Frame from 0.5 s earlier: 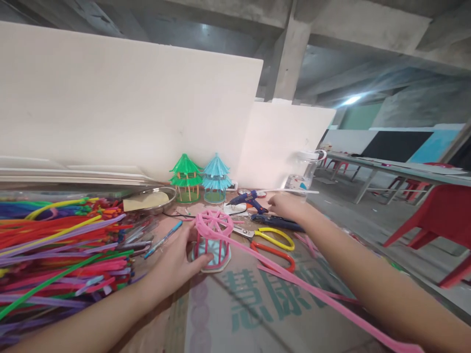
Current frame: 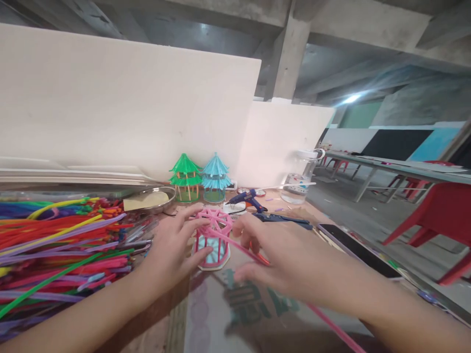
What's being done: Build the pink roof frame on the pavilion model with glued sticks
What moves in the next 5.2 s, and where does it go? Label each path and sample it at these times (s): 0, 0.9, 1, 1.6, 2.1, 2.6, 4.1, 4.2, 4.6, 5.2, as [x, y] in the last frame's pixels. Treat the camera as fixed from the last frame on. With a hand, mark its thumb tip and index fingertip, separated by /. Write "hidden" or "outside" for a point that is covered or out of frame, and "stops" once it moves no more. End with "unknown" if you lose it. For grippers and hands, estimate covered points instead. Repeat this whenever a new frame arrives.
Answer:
long pink pipe cleaner: [259, 260] [287, 211] [289, 212] [284, 212] [283, 212] [284, 214] [295, 219] stops
right hand: [237, 268]/[238, 243] [234, 221]/[226, 228] [234, 221]/[225, 228] [236, 227]/[226, 237] [235, 230]/[225, 237] [232, 232]/[224, 239] [238, 227]/[226, 234] [239, 227]/[225, 235] [239, 229]/[224, 239] [233, 239]/[218, 250]

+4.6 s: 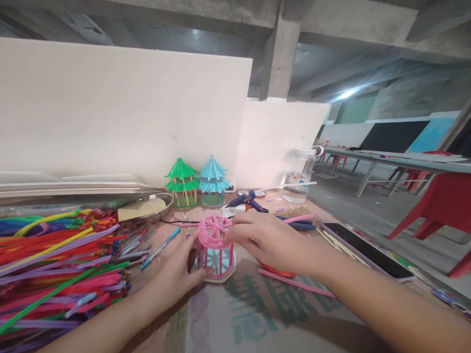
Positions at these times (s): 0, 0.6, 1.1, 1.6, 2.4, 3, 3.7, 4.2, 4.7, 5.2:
long pink pipe cleaner: [294, 220] [296, 223] [303, 225] [311, 229] [251, 245] [310, 288] [302, 216] stops
left hand: [211, 262]/[213, 227] [205, 250]/[209, 228] [199, 246]/[213, 249] [206, 247]/[218, 241] [204, 246]/[210, 234] [214, 257]/[209, 216] [209, 257]/[210, 221] [203, 256]/[223, 245] [206, 253]/[218, 236] [208, 241]/[212, 225]
right hand: [239, 236]/[223, 247] [233, 248]/[218, 261] [231, 249]/[218, 257] [237, 241]/[224, 247] [247, 226]/[238, 227] [250, 265]/[230, 238] [243, 238]/[227, 247] [243, 245]/[225, 256] [240, 241]/[225, 253] [238, 240]/[225, 254]

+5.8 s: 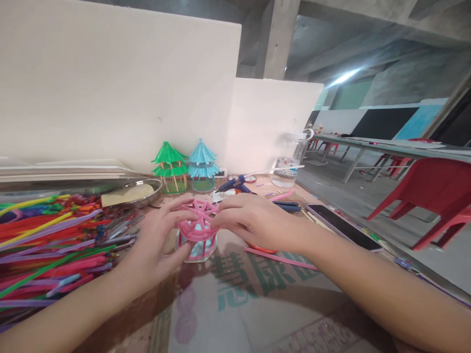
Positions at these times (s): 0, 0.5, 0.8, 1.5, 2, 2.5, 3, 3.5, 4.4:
long pink pipe cleaner: [278, 197] [278, 203] [276, 202] [282, 203] [284, 202] [230, 228] [251, 232] [260, 230] [271, 239]
shorter pink pipe cleaner: [283, 259] [283, 259] [283, 259] [283, 259] [283, 259] [283, 259] [288, 263] [282, 325] [282, 325]
left hand: [190, 234]/[202, 219] [193, 237]/[193, 209] [195, 229]/[193, 200] [192, 230]/[194, 204] [187, 236]/[202, 237] [185, 232]/[201, 235] [185, 227]/[201, 225] [184, 229]/[201, 226] [186, 229]/[200, 230]
right hand: [222, 221]/[209, 234] [221, 223]/[210, 236] [218, 225]/[208, 239] [222, 222]/[214, 237] [220, 222]/[210, 232] [220, 222]/[216, 226] [231, 236]/[233, 247] [209, 225]/[214, 259] [207, 227]/[218, 265]

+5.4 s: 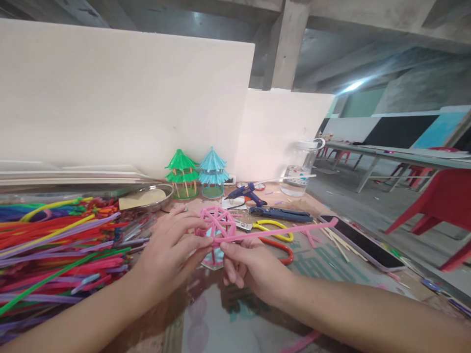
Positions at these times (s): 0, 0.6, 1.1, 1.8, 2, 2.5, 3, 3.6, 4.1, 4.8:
pink pavilion model: [216, 236] [214, 237] [211, 239] [211, 237] [211, 237] [208, 235] [201, 229] [197, 222] stops
blue hot glue gun: [245, 192] [245, 192] [245, 192] [245, 192] [244, 192] [249, 178] [277, 156] [238, 203] [237, 214] [233, 213]
long pink pipe cleaner: [274, 232] [284, 240] [233, 289] [281, 264] [281, 274] [278, 267] [263, 240] [257, 257] [262, 257] [259, 259]
left hand: [203, 241]/[211, 243] [198, 231]/[212, 230] [204, 245]/[195, 220] [209, 247]/[208, 218] [210, 250]/[209, 220] [201, 247]/[205, 219] [196, 241]/[196, 214] [197, 240]/[190, 214] stops
right hand: [219, 240]/[229, 272] [217, 250]/[226, 269] [239, 257]/[224, 262] [258, 201]/[257, 189] [252, 200]/[251, 192] [246, 190]/[247, 193] [251, 187]/[248, 198] [245, 224]/[246, 231] [241, 231]/[247, 237] [238, 232]/[237, 233]

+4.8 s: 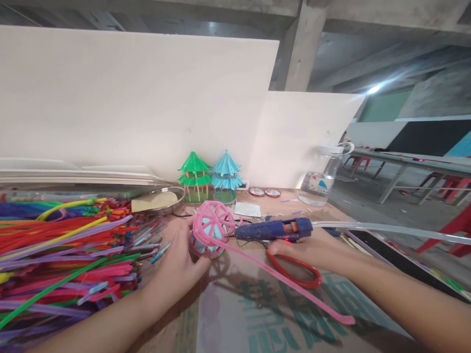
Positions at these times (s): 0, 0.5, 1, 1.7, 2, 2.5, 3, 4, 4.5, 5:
pink pavilion model: [212, 228] [212, 228] [212, 229] [210, 229] [211, 229] [211, 228] [215, 239] [217, 241] [214, 236] [203, 227]
blue hot glue gun: [276, 230] [274, 232] [275, 230] [273, 228] [273, 229] [272, 228] [285, 185] [257, 194] stops
long pink pipe cleaner: [281, 277] [281, 276] [283, 280] [283, 279] [281, 277] [280, 277] [294, 261] [295, 275] [294, 251] [273, 225]
left hand: [213, 247]/[207, 219] [211, 249]/[206, 218] [212, 249]/[206, 218] [208, 247]/[206, 222] [209, 245]/[205, 220] [209, 245]/[204, 220] [214, 248]/[211, 223] [214, 248]/[210, 223] [214, 244]/[208, 223] [207, 231]/[197, 216]
right hand: [258, 245]/[255, 244] [260, 245]/[256, 243] [259, 245]/[257, 241] [259, 243]/[255, 242] [260, 245]/[256, 243] [259, 246]/[258, 245] [273, 187]/[270, 211] [268, 206]/[267, 206] [281, 236]/[267, 231] [331, 253]/[324, 254]

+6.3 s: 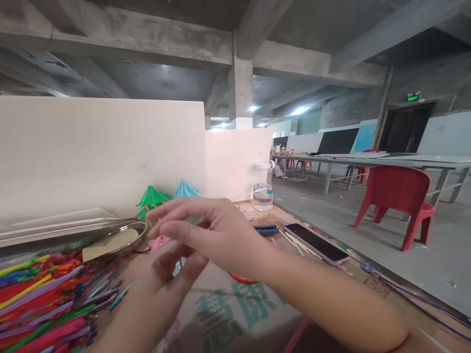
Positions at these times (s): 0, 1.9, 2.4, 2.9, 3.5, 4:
pink pavilion model: [168, 252] [184, 261] [174, 255] [176, 257] [172, 262] [185, 264]
long pink pipe cleaner: hidden hidden hidden [223, 246] [193, 251] [199, 270]
left hand: [207, 250]/[204, 259] [172, 267]/[182, 266] [287, 347]/[308, 314] [204, 322]/[229, 292] [181, 262]/[169, 225] [187, 274]/[182, 226]
right hand: [155, 226]/[150, 246] [178, 266]/[151, 242] [177, 268]/[175, 270] [200, 213]/[200, 226] [187, 254]/[184, 246] [201, 276]/[198, 268]

